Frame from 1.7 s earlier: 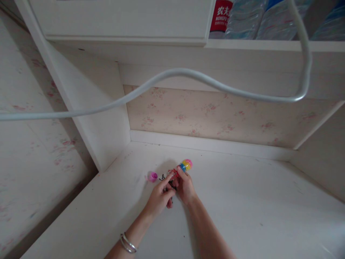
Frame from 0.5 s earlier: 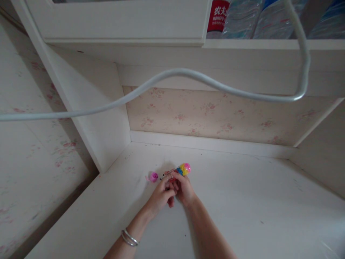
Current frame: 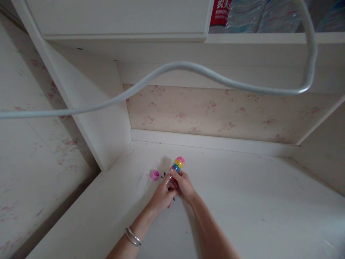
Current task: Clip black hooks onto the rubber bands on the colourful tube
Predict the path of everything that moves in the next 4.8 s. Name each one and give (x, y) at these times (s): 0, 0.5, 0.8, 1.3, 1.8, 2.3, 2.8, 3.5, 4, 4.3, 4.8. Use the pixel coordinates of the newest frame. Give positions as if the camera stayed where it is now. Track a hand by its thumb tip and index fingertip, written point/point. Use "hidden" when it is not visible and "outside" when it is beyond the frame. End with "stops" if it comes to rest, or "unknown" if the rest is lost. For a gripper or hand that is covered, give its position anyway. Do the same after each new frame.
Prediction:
clear plastic tube of colourful rubber bands: (176, 169) (178, 171) (179, 170) (179, 172) (185, 167) (183, 166) (177, 171) (180, 169) (188, 167) stops
bunch of small colourful rubber bands: (167, 181) (168, 182) (167, 180) (167, 180) (169, 178) (171, 182) (168, 181) (169, 180) (172, 184) stops
left hand: (178, 191)/(176, 171) (178, 189)/(177, 177) (181, 190)/(177, 174) (181, 190)/(178, 174) (178, 184)/(180, 179) (174, 183)/(175, 173) (176, 185)/(176, 176) (175, 182)/(177, 175) (170, 180)/(172, 179) (169, 180)/(170, 182) (171, 181)/(173, 178)
right hand: (171, 170)/(172, 177) (173, 170)/(174, 179) (175, 169)/(173, 176) (173, 174)/(173, 179) (186, 163)/(183, 172) (183, 164)/(178, 172) (172, 174)/(172, 180) (183, 164)/(178, 178) (182, 165)/(182, 170) unknown

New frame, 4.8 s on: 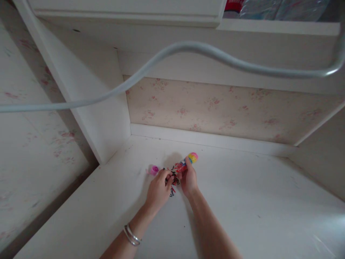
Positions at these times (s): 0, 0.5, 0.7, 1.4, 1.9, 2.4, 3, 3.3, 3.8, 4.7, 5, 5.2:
clear plastic tube of colourful rubber bands: (185, 164) (175, 165) (177, 165) (180, 166) (185, 164) (182, 165) (181, 165) (180, 165) (182, 163) (177, 168) (180, 167) (180, 165)
bunch of small colourful rubber bands: (173, 181) (167, 176) (168, 176) (170, 180) stops
left hand: (170, 177)/(172, 174) (171, 183)/(174, 169) (172, 184)/(174, 171) (172, 178)/(177, 171) (169, 176)/(171, 176) (171, 179)/(175, 167) (171, 180)/(175, 170) (172, 179)/(176, 172) stops
right hand: (187, 158)/(180, 168) (172, 164)/(172, 171) (172, 164)/(173, 171) (181, 160)/(179, 171) (187, 159)/(181, 168) (184, 159)/(174, 169) (180, 161)/(177, 171) (182, 160)/(176, 170) (183, 160)/(177, 170) (173, 167)/(173, 175) (178, 163)/(176, 173) (179, 162)/(175, 171)

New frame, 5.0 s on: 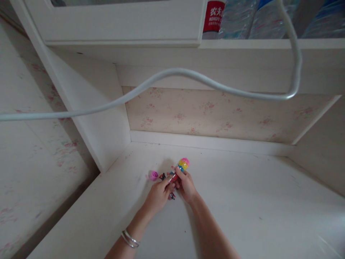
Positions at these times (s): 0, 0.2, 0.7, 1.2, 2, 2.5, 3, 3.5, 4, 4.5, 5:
clear plastic tube of colourful rubber bands: (179, 171) (179, 169) (185, 168) (184, 169) (183, 169) (172, 171) (178, 170) (174, 172) (179, 171) (188, 167) (175, 171)
bunch of small colourful rubber bands: (170, 186) (170, 185) (171, 184) (171, 184) (172, 186) (168, 185) (164, 181) (168, 186) (169, 185) (174, 183) (172, 187)
left hand: (173, 184)/(176, 177) (173, 184)/(175, 177) (167, 181)/(167, 173) (167, 180)/(169, 178) (170, 180)/(174, 176) (171, 191)/(174, 179) (173, 191)/(175, 176) (171, 189)/(175, 177) (173, 186)/(176, 176) (170, 182)/(174, 179) (169, 186)/(174, 172)
right hand: (177, 167)/(176, 177) (177, 166)/(175, 176) (178, 167)/(179, 168) (177, 167)/(180, 172) (187, 163)/(176, 174) (168, 173)/(169, 178) (175, 169)/(174, 177) (167, 173)/(169, 178) (180, 166)/(174, 178) (189, 163)/(184, 171) (173, 169)/(171, 178)

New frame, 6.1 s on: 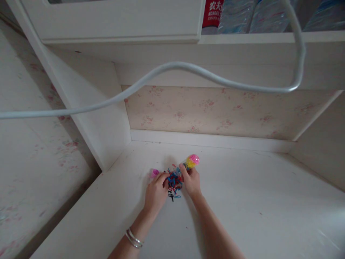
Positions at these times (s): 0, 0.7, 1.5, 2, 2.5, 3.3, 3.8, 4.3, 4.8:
clear plastic tube of colourful rubber bands: (188, 165) (183, 167) (183, 164) (193, 166) (186, 166) (183, 165) (173, 169) (181, 167) (178, 167)
left hand: (167, 179)/(171, 176) (169, 178)/(172, 177) (169, 178)/(171, 178) (164, 171)/(170, 171) (163, 171)/(170, 169) (176, 182)/(176, 169) (174, 185)/(176, 171) (174, 181)/(177, 174) (170, 180)/(174, 172)
right hand: (181, 166)/(183, 172) (176, 168)/(180, 174) (176, 166)/(179, 169) (184, 164)/(182, 172) (180, 165)/(181, 169) (180, 162)/(178, 170) (168, 170)/(170, 176) (181, 163)/(178, 172) unknown

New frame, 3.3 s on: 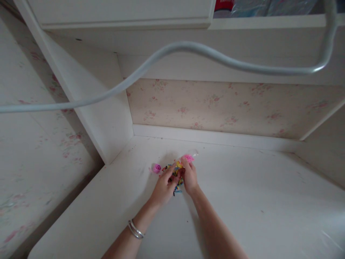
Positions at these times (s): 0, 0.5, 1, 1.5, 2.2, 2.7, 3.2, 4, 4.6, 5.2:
clear plastic tube of colourful rubber bands: (185, 160) (175, 164) (183, 163) (180, 163) (176, 163) (186, 162) (185, 163) (185, 164) (193, 160) (190, 162)
left hand: (178, 178)/(178, 164) (176, 180)/(178, 166) (175, 176)/(179, 170) (171, 175)/(176, 168) (171, 179)/(176, 166) (172, 175)/(176, 174) (167, 175)/(175, 169) (176, 180)/(182, 168) (170, 174)/(174, 170) (173, 173)/(174, 171)
right hand: (182, 158)/(180, 166) (170, 165)/(171, 171) (183, 158)/(180, 167) unknown

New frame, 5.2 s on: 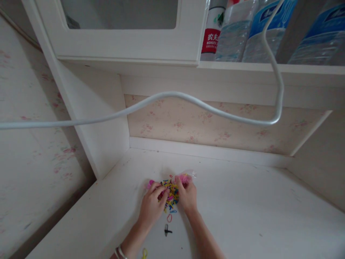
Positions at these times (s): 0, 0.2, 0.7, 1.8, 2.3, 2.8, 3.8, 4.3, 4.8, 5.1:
clear plastic tube of colourful rubber bands: (185, 178) (186, 177) (188, 177) (181, 178) (175, 179) (183, 178) (178, 181) stops
left hand: (168, 190)/(169, 187) (167, 190)/(168, 188) (166, 192)/(169, 190) (169, 196)/(174, 182) (171, 195)/(175, 185) (167, 191)/(171, 189) (167, 195)/(176, 184) (161, 192)/(168, 183) (164, 191)/(169, 190) (171, 197)/(174, 182)
right hand: (179, 176)/(179, 180) (180, 175)/(181, 178) (183, 175)/(183, 181) (179, 175)/(177, 186) (171, 181)/(172, 188) (185, 173)/(182, 185) (177, 177)/(180, 187) (180, 175)/(181, 186) unknown

